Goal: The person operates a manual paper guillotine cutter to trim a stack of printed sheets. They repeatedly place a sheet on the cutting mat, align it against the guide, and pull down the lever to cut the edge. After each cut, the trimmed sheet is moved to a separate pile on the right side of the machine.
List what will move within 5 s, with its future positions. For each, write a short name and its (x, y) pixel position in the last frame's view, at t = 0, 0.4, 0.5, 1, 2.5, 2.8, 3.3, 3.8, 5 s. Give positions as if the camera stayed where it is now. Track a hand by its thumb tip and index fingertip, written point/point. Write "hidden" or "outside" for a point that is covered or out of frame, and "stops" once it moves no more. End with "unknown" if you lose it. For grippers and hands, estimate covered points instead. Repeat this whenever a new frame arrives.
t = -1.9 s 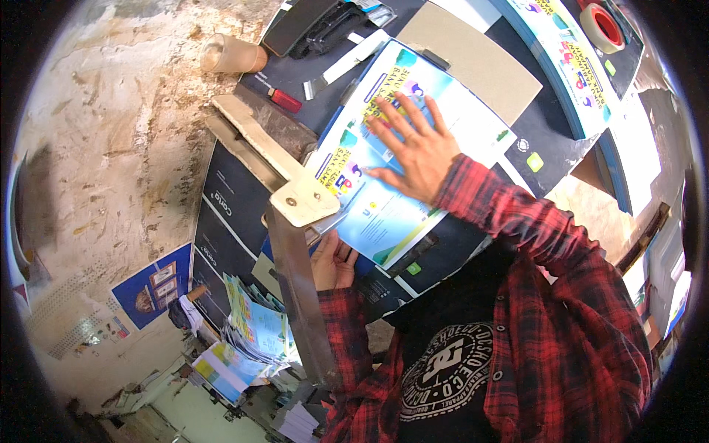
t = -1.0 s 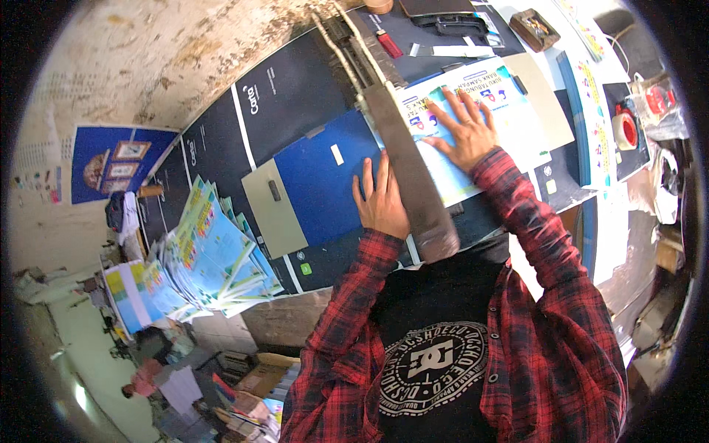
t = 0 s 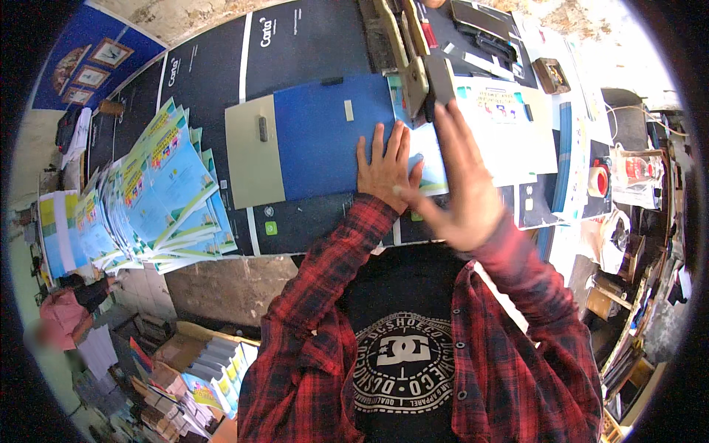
long metal lever handle: (445, 105) (479, 135) stops
bundle of blue printed sheets: (471, 133) (462, 135) (446, 134) (439, 136) (381, 143) (379, 139) (393, 138) (393, 137) (374, 145)
left hand: (418, 160)/(404, 126) (416, 159)/(417, 127) (406, 161)/(403, 129) (392, 155)/(384, 128) (288, 145)/(289, 149) (293, 141)/(283, 140) (393, 170)/(368, 135) (394, 167)/(365, 137) (279, 146)/(288, 146)
right hand: (414, 185)/(441, 105) (499, 136)/(535, 113) (488, 137)/(525, 108) (498, 100)/(526, 63) (397, 173)/(407, 128) (414, 161)/(427, 116) (495, 88)/(496, 61) (482, 74)/(478, 47) (407, 163)/(424, 126)

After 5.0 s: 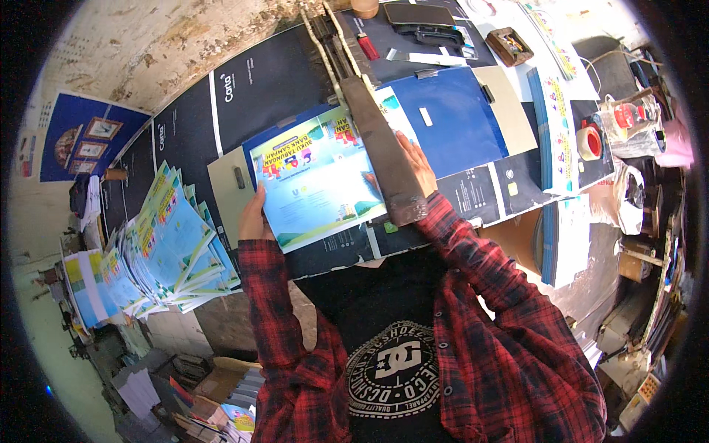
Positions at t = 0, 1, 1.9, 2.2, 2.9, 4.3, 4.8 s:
long metal lever handle: (384, 150) (384, 150) (376, 122) (377, 131) (382, 143) stops
bundle of blue printed sheets: (341, 168) (340, 166) (330, 170) (326, 175) (310, 176) (213, 253) (174, 242)
left hand: (260, 187)/(269, 184) (305, 179)/(285, 162) (355, 184)/(332, 160) (350, 186)/(327, 163) (321, 192)/(300, 172) (216, 227)/(206, 223) (148, 249)/(136, 241)
right hand: (374, 178)/(383, 139) (402, 166)/(401, 129) (351, 207)/(355, 146) (364, 151)/(368, 89) (424, 124)/(418, 115) (434, 182)/(443, 151) (547, 131)/(582, 131)

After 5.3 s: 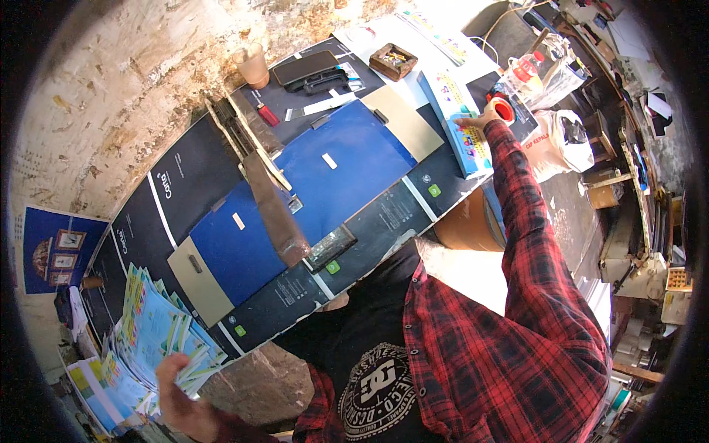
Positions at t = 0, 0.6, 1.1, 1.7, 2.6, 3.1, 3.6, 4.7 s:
bundle of blue printed sheets: (458, 122) (453, 120) (437, 118) (438, 112) (392, 240) (317, 211) (323, 203) (342, 166)
left hand: (203, 393)/(173, 359) (302, 375)/(276, 347) (262, 373)/(241, 348) (271, 368)/(252, 347) (373, 278)/(338, 238) (270, 250)/(268, 240) (252, 272)/(250, 262) (254, 228)/(261, 230)
right hand: (456, 122)/(490, 102) (436, 115)/(466, 90) (452, 68)/(454, 79) (427, 125)/(460, 97) (399, 229)/(407, 207) (324, 205)/(320, 167) (355, 188)/(360, 150) (320, 186)/(329, 151)

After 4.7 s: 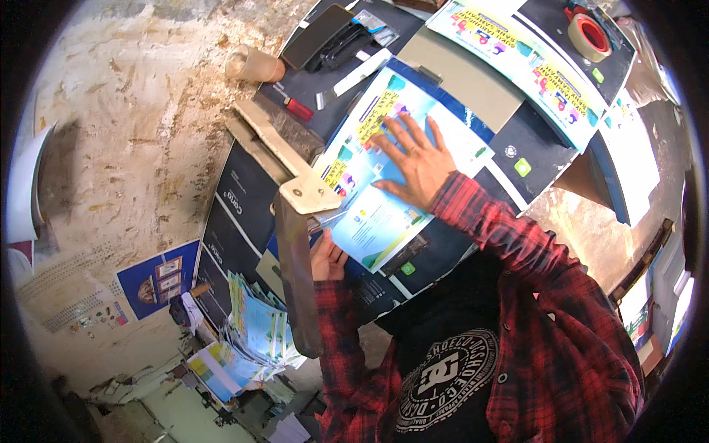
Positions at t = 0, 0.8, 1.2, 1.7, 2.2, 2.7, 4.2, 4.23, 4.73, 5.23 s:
long metal lever handle: (298, 277) (298, 277) (298, 277) (266, 250) (300, 275) stops
bundle of blue printed sheets: (393, 166) (407, 157) (403, 162) (392, 159) (388, 185) (389, 164) (396, 184) (399, 185) (343, 227) (352, 214)
left hand: (326, 230)/(335, 224) (358, 226)/(348, 217) (385, 224)/(354, 209) (388, 220)/(356, 205) (384, 221)/(353, 205) (373, 231)/(347, 217) (341, 233)/(344, 224) (344, 234)/(346, 225) (303, 262)/(309, 257) (306, 247)/(313, 246)
right hand: (382, 180)/(382, 134) (363, 193)/(355, 152) (416, 133)/(407, 90) (311, 286)/(279, 228) (309, 211)/(308, 127) (432, 116)/(432, 70) (439, 194)/(408, 152) (434, 200)/(403, 159) (398, 231)/(374, 194) (383, 219)/(369, 177)

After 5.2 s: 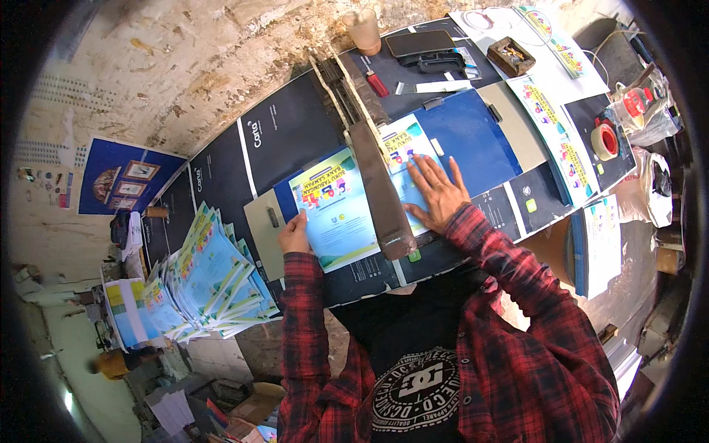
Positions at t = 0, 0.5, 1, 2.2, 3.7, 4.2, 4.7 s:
long metal lever handle: (380, 188) (380, 188) (380, 188) (380, 188) (374, 159) (382, 188) (382, 188)
bundle of blue printed sheets: (371, 194) (370, 193) (381, 192) (394, 179) (369, 195) (362, 192) (239, 262)
left hand: (302, 211)/(307, 214) (304, 210)/(292, 208) (384, 221)/(352, 198) (372, 205)/(342, 183) (363, 208)/(337, 183) (306, 224)/(289, 227) (185, 291)/(183, 283)
right hand: (407, 204)/(413, 164) (403, 200)/(411, 159) (384, 126)/(394, 61) (456, 148)/(456, 140) (373, 237)/(373, 179) (427, 128)/(427, 107) (515, 168)/(526, 139)

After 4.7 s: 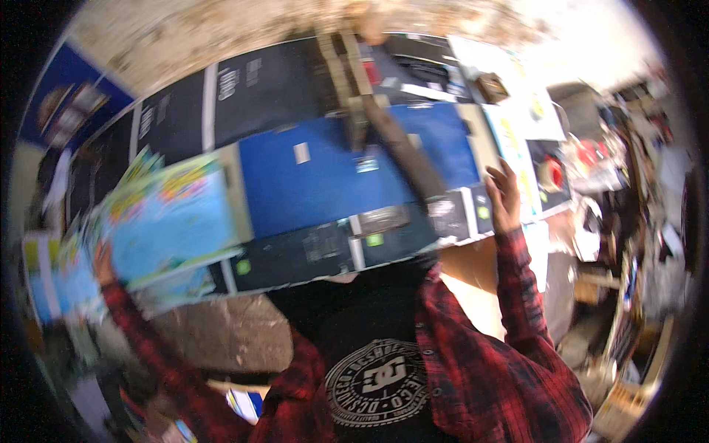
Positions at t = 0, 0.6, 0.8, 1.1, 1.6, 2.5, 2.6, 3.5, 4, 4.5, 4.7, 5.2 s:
bundle of blue printed sheets: (166, 219) (147, 215) stops
bundle of blue printed sheets: (515, 155) (513, 164) (515, 164) (515, 162) (478, 220) (412, 164) (416, 161) (432, 158) (434, 159) (435, 159) (433, 158) (439, 154)
left hand: (103, 243)/(102, 233) (106, 239)/(99, 211) (180, 305)/(159, 244) (324, 333)/(320, 277) (438, 260)/(421, 198) (302, 169)/(310, 168) (301, 164)/(311, 167) (331, 161)/(330, 166) (337, 161)/(334, 165) (339, 162)/(336, 163) (344, 161)/(339, 162) (371, 195)/(356, 163)
right hand: (485, 181)/(499, 161) (506, 175)/(532, 169) (509, 174)/(532, 167) (507, 172)/(532, 164) (491, 215)/(489, 210) (391, 161)/(408, 136) (389, 161)/(406, 135) (425, 150)/(470, 136) (433, 152)/(466, 140) (416, 152)/(446, 137) (384, 156)/(410, 134) (428, 158)/(452, 135)

